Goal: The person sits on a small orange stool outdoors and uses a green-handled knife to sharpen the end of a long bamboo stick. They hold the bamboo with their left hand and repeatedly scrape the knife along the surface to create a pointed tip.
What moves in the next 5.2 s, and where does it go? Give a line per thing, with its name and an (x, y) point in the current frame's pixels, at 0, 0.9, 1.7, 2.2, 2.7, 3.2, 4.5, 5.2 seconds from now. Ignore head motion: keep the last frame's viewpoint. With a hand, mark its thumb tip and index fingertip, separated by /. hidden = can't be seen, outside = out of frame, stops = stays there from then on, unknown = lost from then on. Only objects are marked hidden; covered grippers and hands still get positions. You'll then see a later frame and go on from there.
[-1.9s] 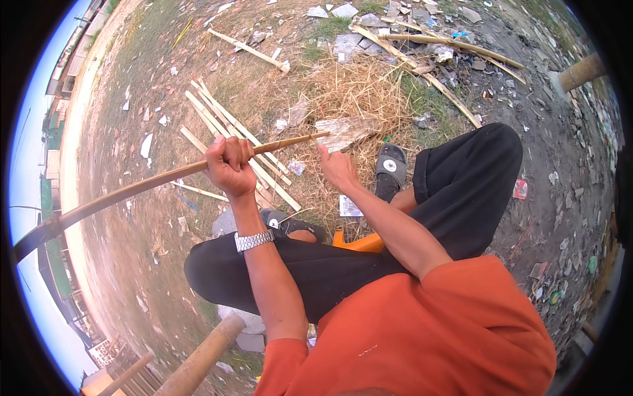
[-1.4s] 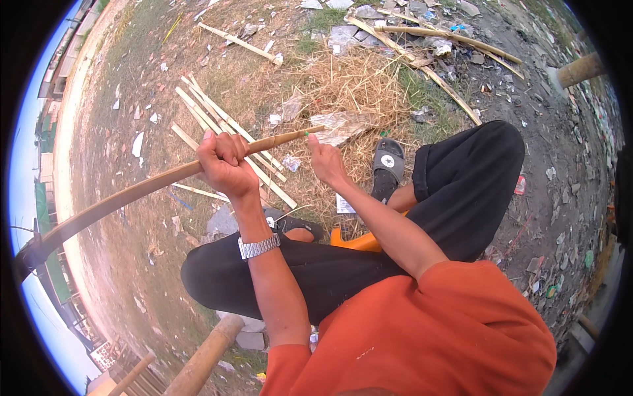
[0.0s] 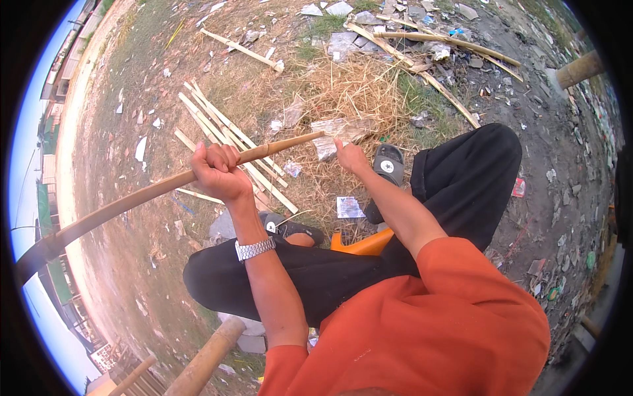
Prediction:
long bamboo stick: (173, 182) (170, 185) (173, 182) (170, 185) (168, 185) (172, 180) (171, 189) (169, 195)
green-handled utility knife: (333, 139) (320, 138) (325, 144) (308, 140) (314, 140) (338, 151) (332, 141) (293, 156)
left hand: (199, 144)/(214, 172) (200, 148)/(216, 177) (202, 147)/(216, 174) (199, 150)/(214, 177) (202, 148)/(214, 175) (205, 147)/(218, 174) (202, 154)/(215, 180) (185, 157)/(217, 176)
right hand: (335, 138)/(343, 153) (324, 135)/(336, 154) (328, 145)/(334, 165) (308, 140)/(313, 157) (319, 142)/(331, 158) (341, 150)/(350, 162) (333, 141)/(345, 151) (298, 159)/(306, 174)

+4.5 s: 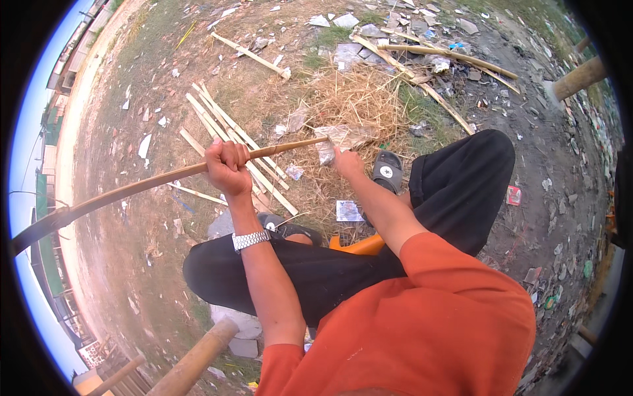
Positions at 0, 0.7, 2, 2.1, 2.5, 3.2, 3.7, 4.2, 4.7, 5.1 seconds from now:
long bamboo stick: (180, 173) (178, 178) (172, 176) (172, 176) (170, 174) (170, 173) (175, 170) (179, 167) (180, 166) (188, 160)
green-handled utility knife: (333, 147) (297, 155) (308, 150) (306, 151) (311, 149) (319, 149) (322, 150) (315, 147) (341, 160) (328, 154)
left hand: (213, 142)/(223, 169) (198, 143)/(226, 164) (207, 137)/(232, 164) (208, 137)/(232, 164) (204, 136)/(229, 161) (200, 139)/(227, 162) (196, 139)/(224, 162) (197, 137)/(223, 162) (202, 135)/(227, 161) (211, 130)/(232, 161)
right hand: (335, 146)/(346, 157) (303, 157)/(309, 173) (312, 157)/(318, 161) (311, 158)/(317, 162) (315, 154)/(322, 159) (322, 156)/(328, 158) (324, 155)/(332, 159) (320, 153)/(326, 156) (340, 160)/(346, 165) (328, 153)/(332, 164)

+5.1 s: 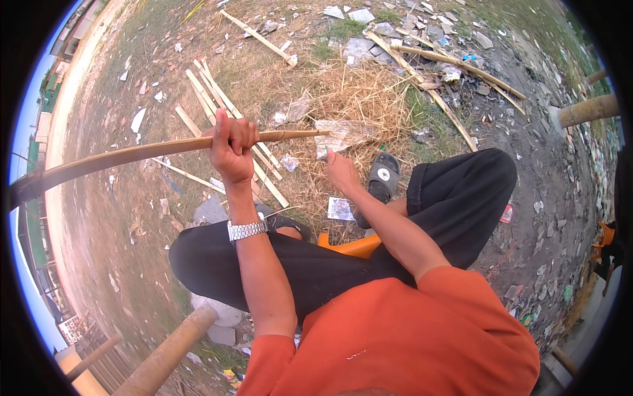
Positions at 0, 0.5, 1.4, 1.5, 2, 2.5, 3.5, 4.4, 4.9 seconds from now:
long bamboo stick: (183, 146) (179, 147) (171, 145) (174, 146) (195, 159) (197, 155) (194, 148) (206, 154) (207, 159)
green-handled utility knife: (327, 149) (325, 148) (320, 143) (318, 142) (317, 137) (315, 137) (339, 129) (322, 139) (339, 137)
left hand: (212, 114)/(231, 150) (210, 114)/(228, 149) (237, 107)/(242, 128) (233, 107)/(242, 128) (235, 112)/(259, 130) (227, 114)/(251, 134) (213, 113)/(237, 136) (258, 120)/(253, 144) (258, 127)/(251, 148)
right hand: (328, 149)/(330, 161) (330, 153)/(335, 161) (326, 148)/(327, 159) (326, 148)/(326, 158) (324, 141)/(327, 156) (322, 145)/(326, 155) (342, 130)/(345, 148) (336, 140)/(335, 161) (341, 139)/(342, 159)

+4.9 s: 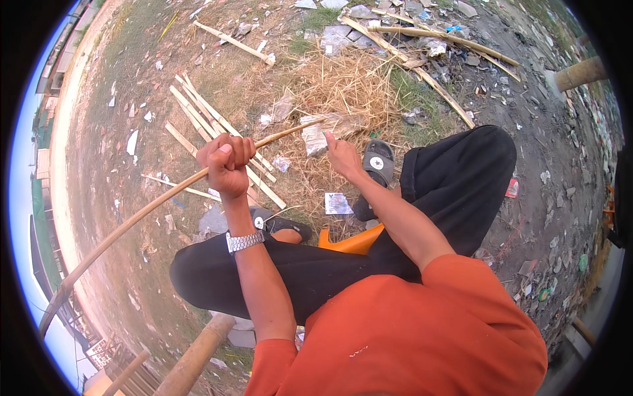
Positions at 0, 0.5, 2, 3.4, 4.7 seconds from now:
long bamboo stick: (183, 185) (177, 178) (173, 192) (190, 199) (190, 200)
green-handled utility knife: (324, 132) (306, 131) (285, 135) (294, 148) (354, 145)
left hand: (225, 146)/(224, 165) (199, 131)/(217, 155) (222, 139)/(230, 170) (230, 149)/(231, 175) (233, 149)/(232, 175)
right hand: (326, 134)/(331, 153) (315, 131)/(318, 152) (295, 132)/(314, 159) (302, 147)/(313, 170) (348, 138)/(358, 152)

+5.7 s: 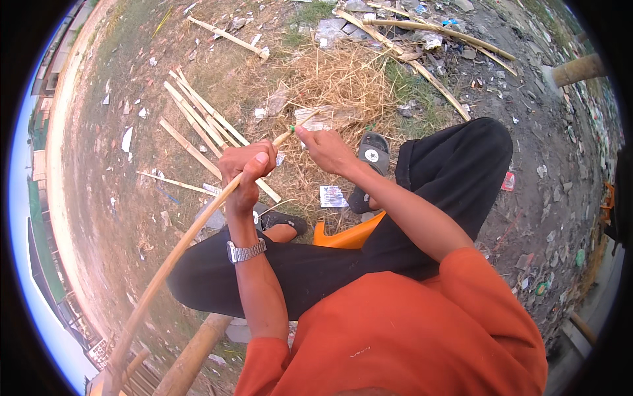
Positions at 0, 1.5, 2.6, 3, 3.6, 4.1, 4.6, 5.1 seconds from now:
long bamboo stick: (210, 212) (270, 248) (194, 201) (196, 198) (198, 200) (198, 192) (183, 173) (189, 173)
green-handled utility knife: (293, 130) (310, 135) (305, 127) (333, 119) (308, 131) (329, 133) (366, 120) (395, 138)
left hand: (261, 155)/(254, 173) (301, 193)/(288, 201) (231, 146)/(233, 170) (233, 145)/(235, 171) (237, 147)/(238, 171) (239, 141)/(238, 166) (215, 129)/(221, 155) (224, 127)/(227, 155)
right hand: (307, 129)/(320, 153) (314, 137)/(323, 142) (310, 129)/(322, 142) (333, 124)/(343, 137) (310, 131)/(318, 153) (333, 129)/(341, 153) (373, 103)/(369, 132) (402, 100)/(393, 118)

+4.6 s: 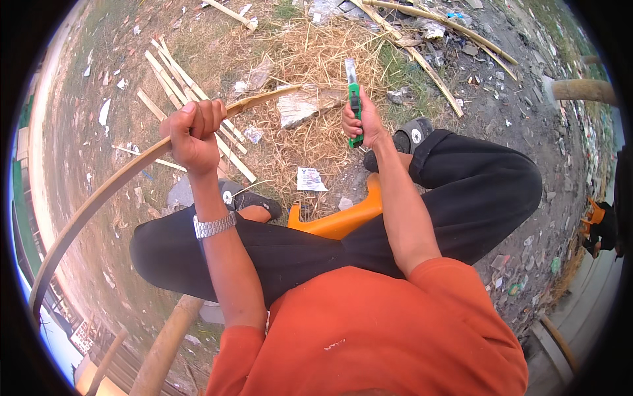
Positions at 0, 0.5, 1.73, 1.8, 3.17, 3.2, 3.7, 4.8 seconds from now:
long bamboo stick: (146, 158) (152, 159) (156, 171) (156, 171) (141, 180) (141, 180) (146, 183) (182, 221)
green-handled utility knife: (354, 103) (383, 125) (437, 102) (409, 87) (285, 106) (287, 106) (294, 97) (280, 117)
left hand: (183, 108)/(189, 137) (193, 106)/(196, 137) (200, 116)/(200, 146) (201, 115)/(201, 146) (185, 128)/(187, 152) (185, 128)/(187, 153) (188, 130)/(190, 155) (235, 162)/(227, 166)
right hand: (364, 86)/(356, 116) (395, 87)/(382, 104) (425, 97)/(418, 105) (405, 89)/(397, 100) (292, 107)/(306, 130) (290, 107)/(306, 130) (294, 102)/(306, 126) (284, 117)/(292, 134)

